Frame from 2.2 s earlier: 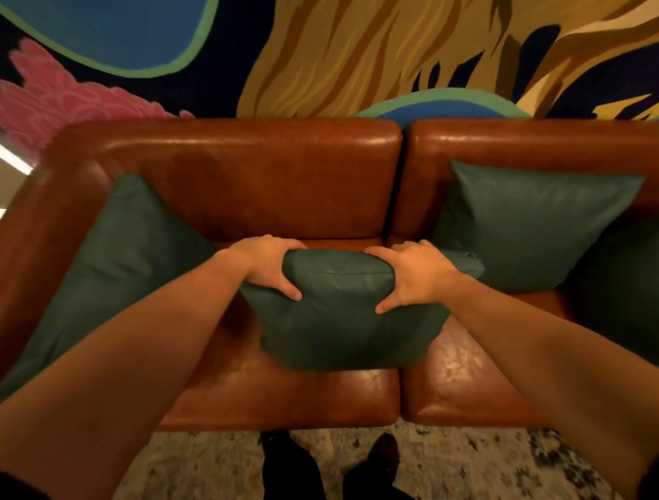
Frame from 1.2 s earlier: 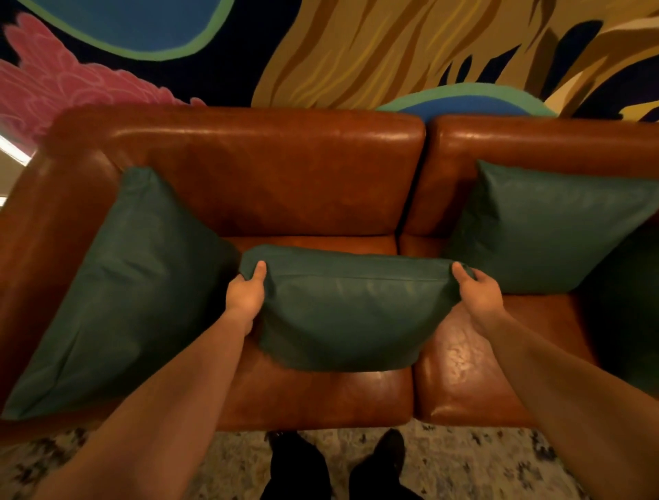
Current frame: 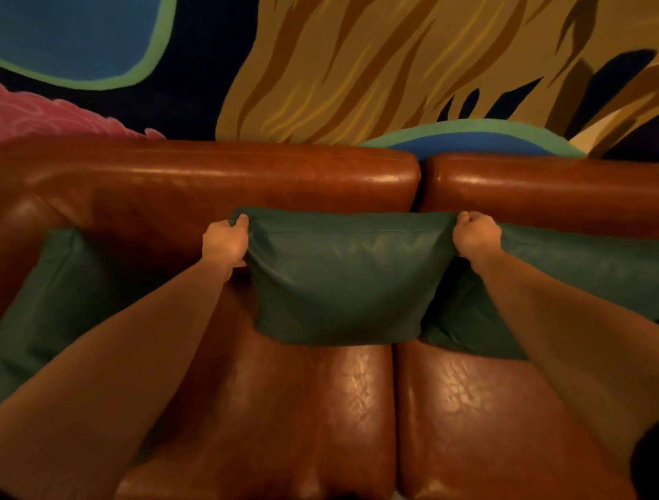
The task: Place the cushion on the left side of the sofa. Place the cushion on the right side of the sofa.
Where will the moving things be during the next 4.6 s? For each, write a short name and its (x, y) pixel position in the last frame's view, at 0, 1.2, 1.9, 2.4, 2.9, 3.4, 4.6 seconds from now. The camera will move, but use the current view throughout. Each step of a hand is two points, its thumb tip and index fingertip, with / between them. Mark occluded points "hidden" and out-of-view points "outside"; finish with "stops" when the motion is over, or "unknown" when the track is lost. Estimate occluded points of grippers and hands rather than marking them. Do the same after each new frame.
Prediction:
dark green cushion: (345, 276) (277, 301) outside hidden hidden hidden hidden
dark green cushion: (62, 304) (62, 304) (62, 304) (62, 304) (110, 358) (57, 360) (111, 288)
left hand: (244, 214)/(245, 227) (284, 283)/(261, 254) (210, 274)/(195, 248) (109, 276)/(111, 265) (44, 379)/outside outside unknown
right hand: (466, 214)/(460, 226) (401, 276)/(435, 245) (319, 271)/(366, 235) (282, 322)/(321, 327) (79, 310)/(94, 301) (8, 343)/(29, 267) unknown

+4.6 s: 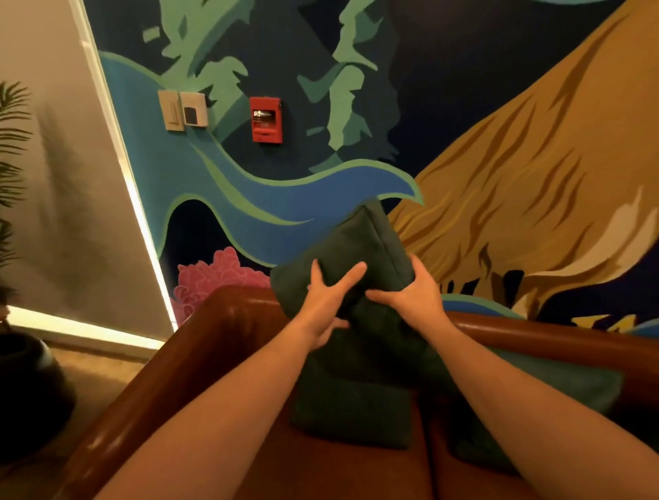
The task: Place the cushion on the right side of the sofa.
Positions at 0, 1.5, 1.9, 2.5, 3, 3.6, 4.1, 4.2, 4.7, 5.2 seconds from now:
dark green cushion: (360, 294) (357, 329) (353, 400) (343, 447) (343, 446) (343, 448) (344, 452) (342, 454) (337, 447) (241, 447)
left hand: (364, 265)/(318, 258) (297, 263)/(288, 257) (290, 338)/(294, 342) (265, 404)/(266, 421) (269, 401)/(262, 418) (265, 403)/(261, 413) (264, 407)/(261, 422) (266, 408)/(262, 423) (255, 412)/(256, 422) (133, 473)/(139, 482)
right hand: (365, 294)/(392, 256) (439, 287)/(455, 295) (434, 375)/(437, 385) (439, 441)/(438, 459) (428, 423)/(437, 441) (437, 437)/(443, 451) (376, 450)/(382, 427) (397, 449)/(411, 435) (423, 427)/(428, 431) (315, 372)/(319, 386)

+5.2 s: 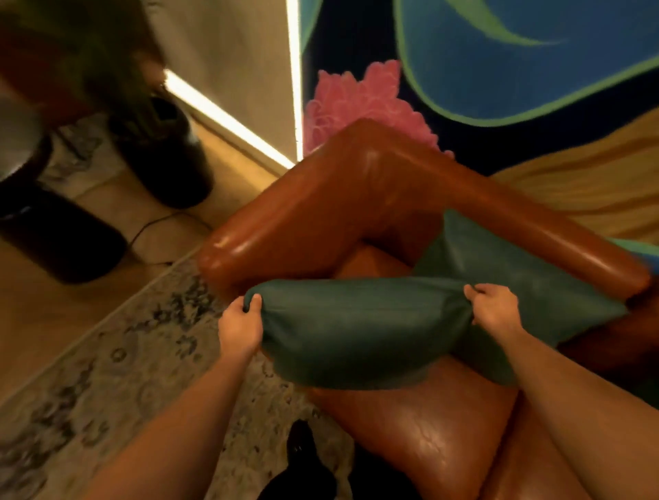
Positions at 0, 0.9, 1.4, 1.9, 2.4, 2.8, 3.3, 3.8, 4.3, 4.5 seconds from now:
dark green cushion: (510, 289) (510, 289) (510, 289) (510, 289) (510, 289) (510, 289) (510, 289) (510, 289) (497, 294) (499, 294)
dark green cushion: (358, 330) (331, 307) (322, 297) (322, 295) (333, 282) (344, 266) (343, 272) (280, 254) stops
left hand: (254, 293)/(258, 300) (225, 322)/(229, 337) (233, 330)/(223, 335) (292, 336)/(241, 338) (306, 321)/(263, 322) (322, 299)/(279, 298) (337, 323)/(323, 348) (435, 267)/(415, 264) (470, 262)/(445, 236) (476, 262)/(454, 240)
right hand: (465, 288)/(463, 305) (357, 215)/(361, 215) (342, 210)/(344, 202) (353, 261)/(344, 236) (362, 240)/(354, 222) (378, 228)/(371, 210) (381, 214)/(383, 198) (528, 217)/(526, 214) (615, 308)/(611, 323) (618, 312)/(608, 319)

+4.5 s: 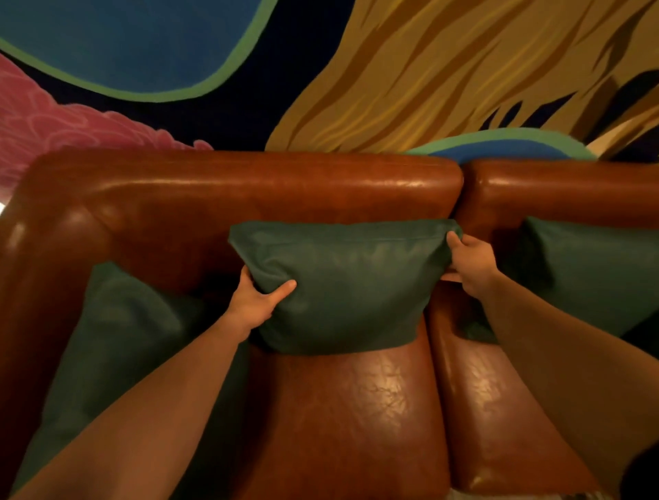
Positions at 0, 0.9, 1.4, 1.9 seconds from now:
dark green cushion: (345, 287) (358, 286) (381, 286) (381, 286)
left hand: (295, 281)/(262, 260) (307, 286)/(280, 263) (312, 298)/(289, 323) (582, 262)/(537, 263)
right hand: (448, 233)/(444, 238) (466, 236)/(462, 241) (515, 246)/(498, 252) outside

